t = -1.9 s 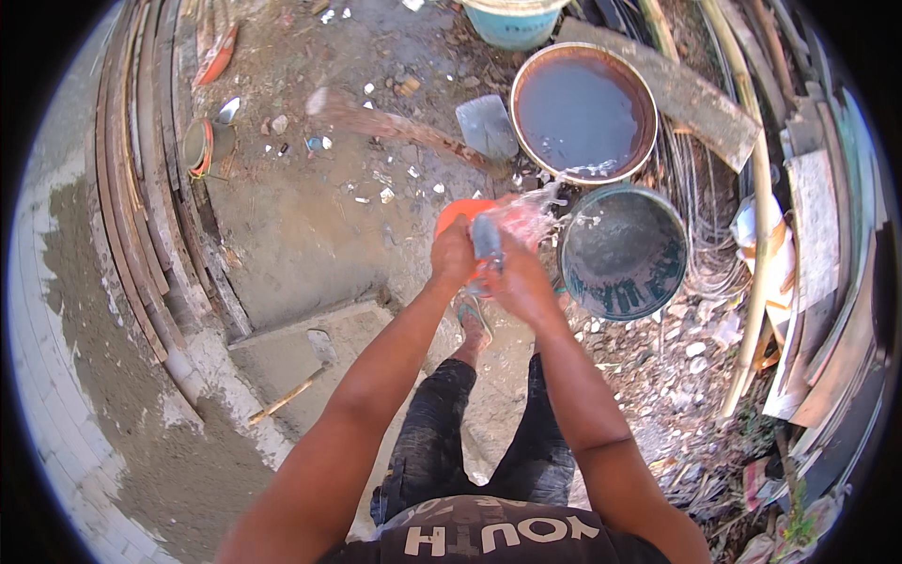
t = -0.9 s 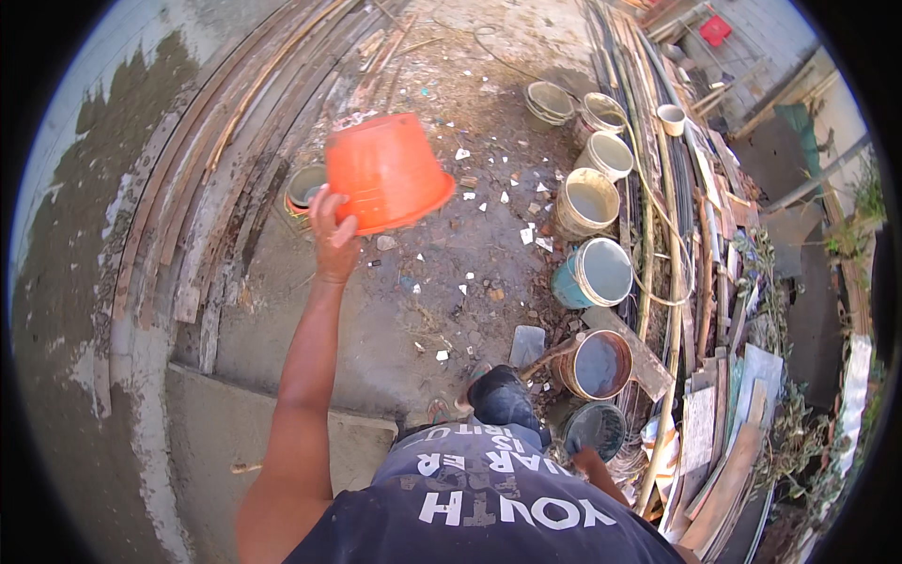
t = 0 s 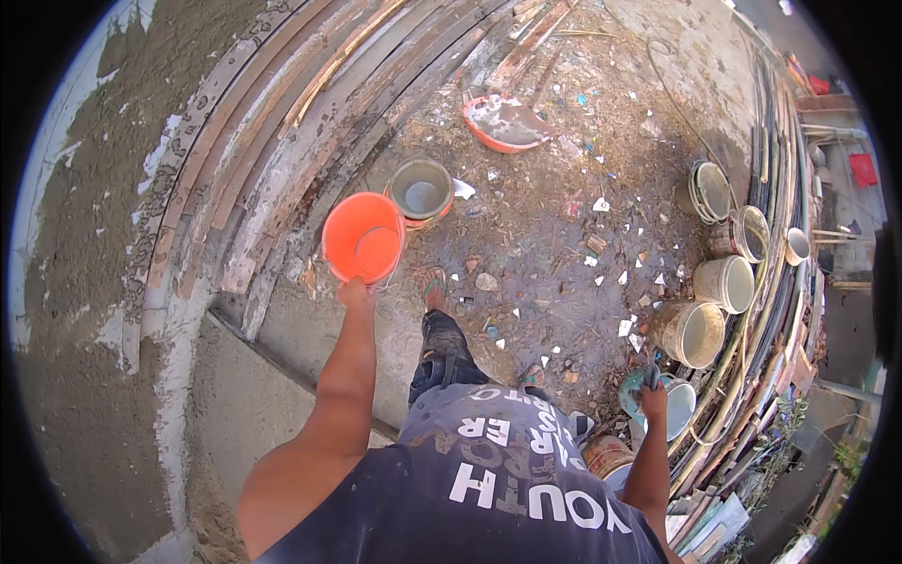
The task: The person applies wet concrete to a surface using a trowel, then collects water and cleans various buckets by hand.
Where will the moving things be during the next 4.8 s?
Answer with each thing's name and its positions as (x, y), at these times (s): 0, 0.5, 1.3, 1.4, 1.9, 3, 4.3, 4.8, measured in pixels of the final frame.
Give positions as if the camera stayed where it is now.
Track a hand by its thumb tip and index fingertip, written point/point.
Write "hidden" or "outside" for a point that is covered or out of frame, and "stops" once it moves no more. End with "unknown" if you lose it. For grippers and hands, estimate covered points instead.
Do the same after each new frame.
orange plastic bucket: (364, 238) (430, 196) stops
gray scrubbing sponge: (651, 376) (566, 348) (491, 480) (466, 488) (406, 469) hidden hidden hidden
left hand: (363, 273)/(352, 268) (393, 247)/(392, 255) (506, 198)/(505, 200) (543, 232)/(543, 233) (608, 394)/(607, 389) (618, 493)/(616, 489) (510, 531)/(500, 528) (506, 510)/(514, 495)
right hand: (644, 389)/(653, 383) (562, 356)/(573, 350) (482, 472)/(485, 489) (463, 477)/(462, 495) (412, 470)/(406, 471) outside (552, 518)/(548, 516) (574, 515)/(569, 514)

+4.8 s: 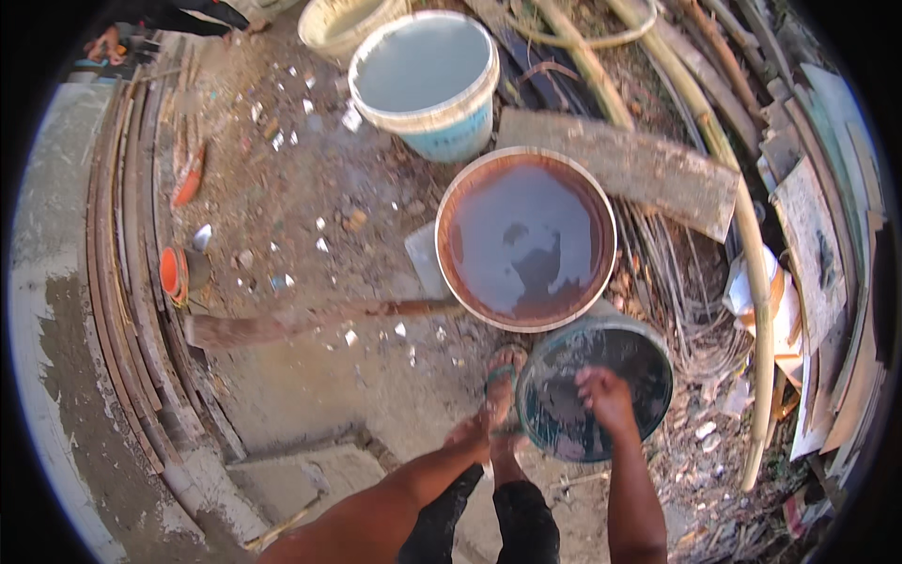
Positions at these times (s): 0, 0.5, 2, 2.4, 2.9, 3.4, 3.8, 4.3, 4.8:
left hand: (480, 450)/(479, 417) (461, 473)/(463, 482) (513, 459)/(514, 438) (516, 516)/(499, 494) (488, 414)/(493, 400) (485, 466)/(489, 462) (419, 441)/(418, 439) (471, 435)/(479, 438) (409, 312)/(365, 294)
right hand: (580, 375)/(571, 379) (530, 438)/(520, 438) (603, 343)/(600, 342) (555, 431)/(542, 437) (573, 398)/(567, 397) (530, 446)/(527, 441) (586, 375)/(586, 371) (466, 480)/(467, 468) (637, 327)/(632, 330)

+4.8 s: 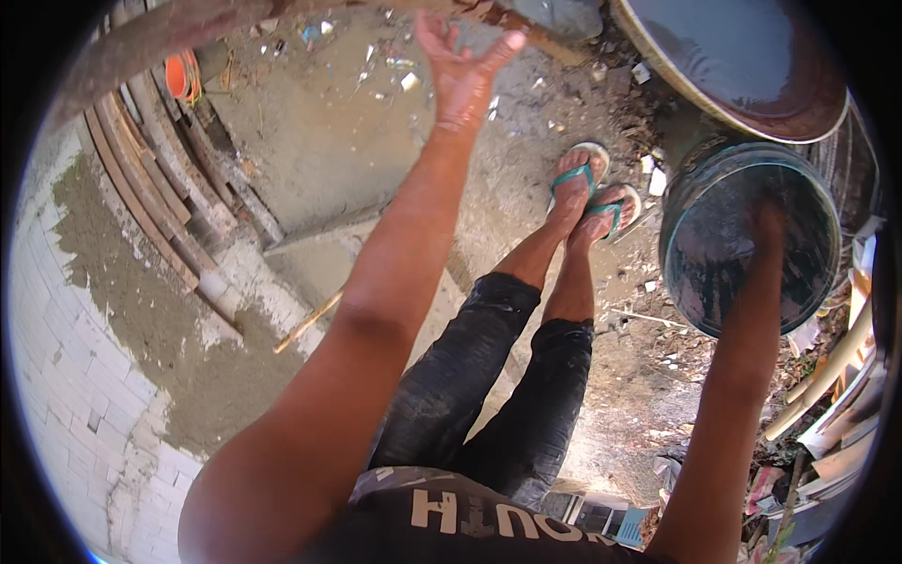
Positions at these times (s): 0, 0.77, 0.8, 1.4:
shovel with thick brown wooden handle: (409, 6) (520, 110) (542, 123) (473, 190)
left hand: (512, 39)/(437, 12) (516, 159)/(475, 116) (515, 178)/(468, 125) (301, 331)/(301, 331)
right hand: (761, 186)/(751, 184) (506, 217)/(558, 138) (494, 216)/(539, 127) (471, 265)/(507, 233)

